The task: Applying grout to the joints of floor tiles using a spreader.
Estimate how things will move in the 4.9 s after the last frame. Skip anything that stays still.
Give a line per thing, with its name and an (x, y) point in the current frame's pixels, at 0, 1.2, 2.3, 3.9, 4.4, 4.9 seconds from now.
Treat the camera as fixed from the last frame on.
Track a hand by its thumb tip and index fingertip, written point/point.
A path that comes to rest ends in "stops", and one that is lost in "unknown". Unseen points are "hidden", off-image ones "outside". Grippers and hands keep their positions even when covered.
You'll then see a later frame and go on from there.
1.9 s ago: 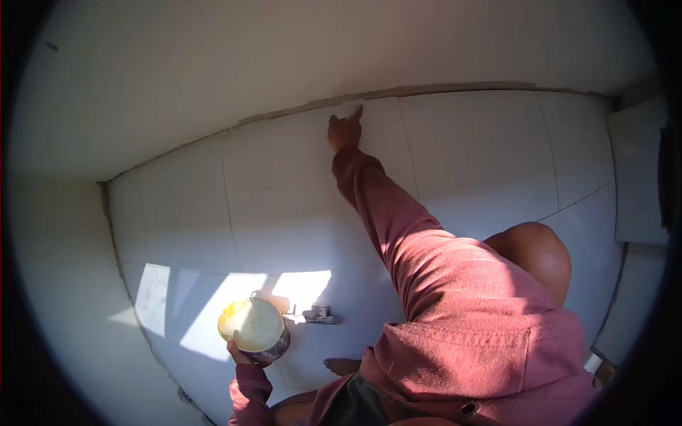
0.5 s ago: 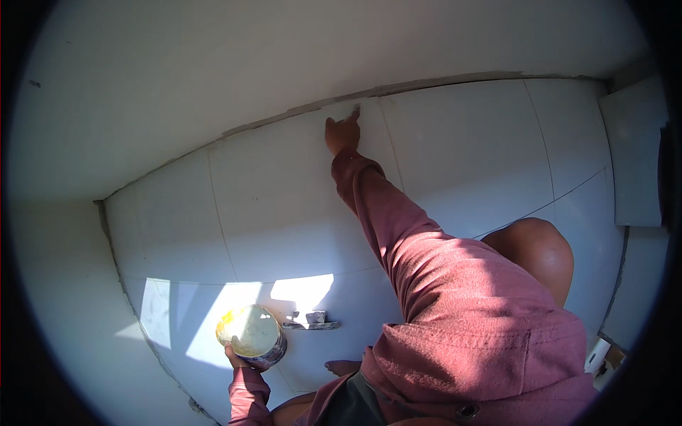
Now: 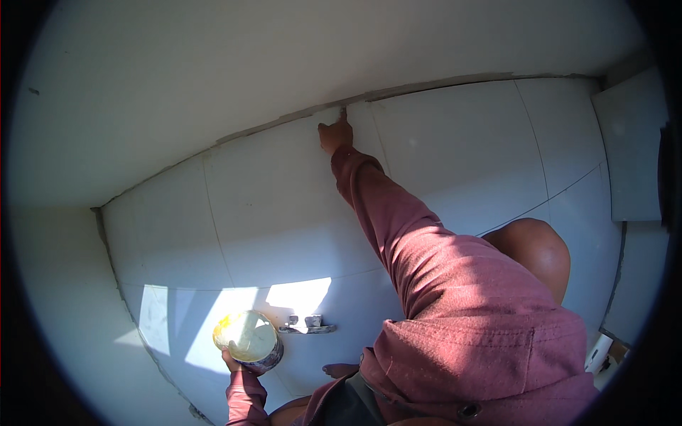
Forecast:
right hand: (325, 125)/(350, 109) (319, 121)/(351, 108) (277, 138)/(298, 120) (289, 318)/(269, 308) (295, 319)/(275, 312) (293, 327)/(276, 323)

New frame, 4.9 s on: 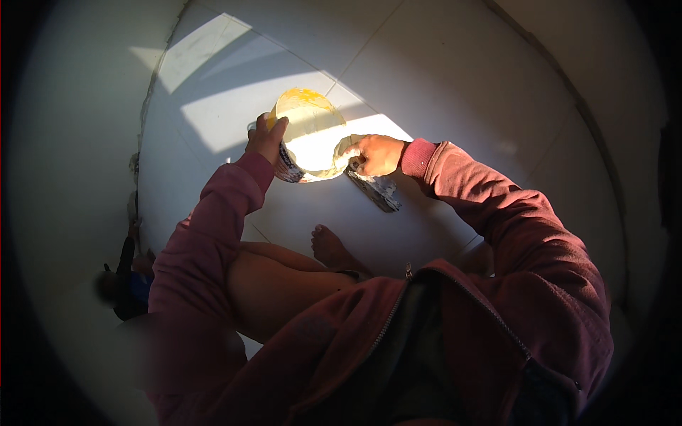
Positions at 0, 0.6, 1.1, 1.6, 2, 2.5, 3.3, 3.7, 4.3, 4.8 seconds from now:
yellow tub of white grout: (308, 135) (307, 134) (298, 139) (290, 142) stops
left hand: (280, 119)/(267, 114) (279, 120)/(266, 115) (271, 123)/(271, 117) (263, 127)/(268, 121) (263, 125)/(265, 120) unknown
right hand: (362, 167)/(343, 148) (362, 176)/(342, 166) (487, 37)/(502, 43) (487, 25)/(508, 41) (502, 31)/(519, 48) (490, 26)/(505, 38) (463, 11)/(492, 23) (526, 50)/(536, 68) (530, 60)/(544, 81) (508, 42)/(530, 62)

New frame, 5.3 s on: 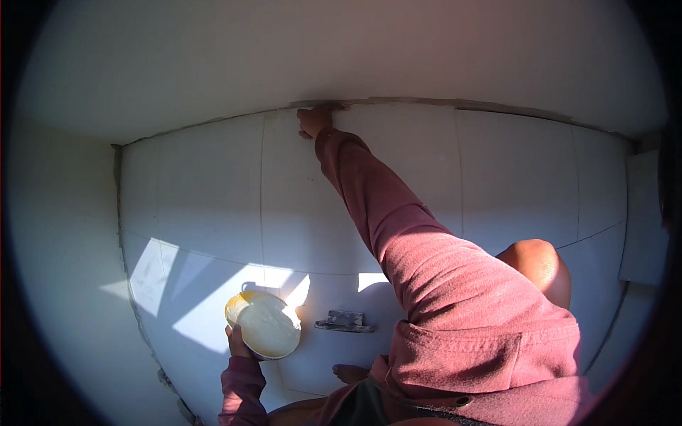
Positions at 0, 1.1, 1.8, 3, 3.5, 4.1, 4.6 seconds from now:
right hand: (298, 115)/(315, 107) (319, 120)/(349, 110) (278, 136)/(294, 117) (334, 114)/(346, 109) (323, 122)/(349, 111) (299, 123)/(333, 110) (334, 123)/(353, 111)

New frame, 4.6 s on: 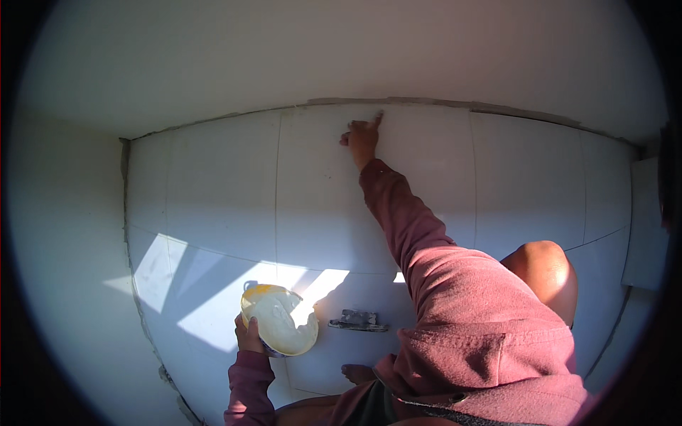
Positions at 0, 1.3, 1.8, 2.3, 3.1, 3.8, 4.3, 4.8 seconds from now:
right hand: (351, 122)/(369, 111) (298, 123)/(331, 109) (285, 149)/(287, 131) (430, 109)/(454, 113) (305, 221)/(300, 201) (329, 302)/(311, 294) (329, 319)/(318, 318) (487, 128)/(478, 118)

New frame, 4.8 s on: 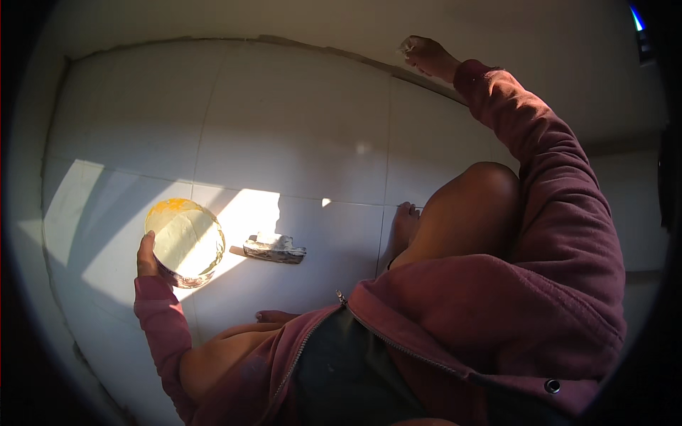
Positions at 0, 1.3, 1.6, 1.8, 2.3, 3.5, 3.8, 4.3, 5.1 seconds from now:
yellow tub of white grout: (185, 242) (295, 203) (296, 203) (292, 203) (291, 204) (294, 202) (294, 201) (309, 173) (306, 163)
left hand: (150, 232)/(165, 228) (275, 213)/(259, 193) (274, 213)/(258, 190) (272, 215)/(259, 200) (268, 218)/(254, 200) (276, 217)/(258, 191) (276, 215)/(255, 190) (293, 195)/(263, 161) (293, 174)/(259, 153)
right hand: (406, 69)/(400, 65) (374, 87)/(383, 78) (396, 87)/(408, 87) (382, 85)/(396, 83) (373, 90)/(379, 79) (379, 84)/(394, 83) (370, 79)/(388, 83) (369, 137)/(346, 129) (369, 201)/(336, 192)

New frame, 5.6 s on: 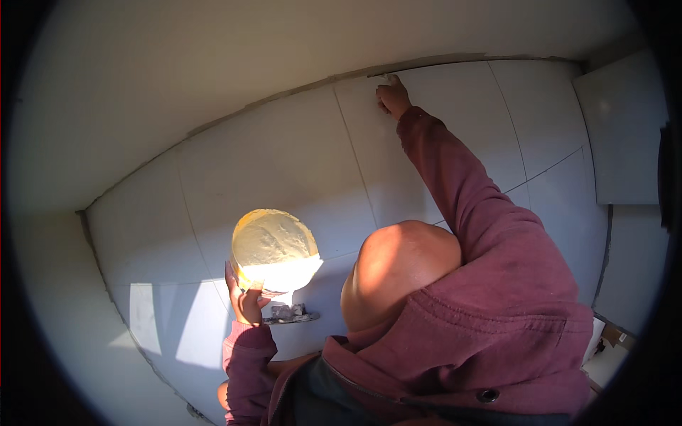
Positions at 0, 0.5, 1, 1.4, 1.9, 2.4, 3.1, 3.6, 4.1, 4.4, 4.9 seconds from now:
right hand: (379, 90)/(387, 77) (349, 102)/(360, 82) (360, 100)/(370, 82) (375, 84)/(379, 79) (392, 89)/(398, 77) (385, 85)/(388, 76) (401, 85)/(405, 78) (393, 88)/(396, 89) (377, 92)/(391, 74) (341, 94)/(364, 78) (324, 199)/(300, 192)

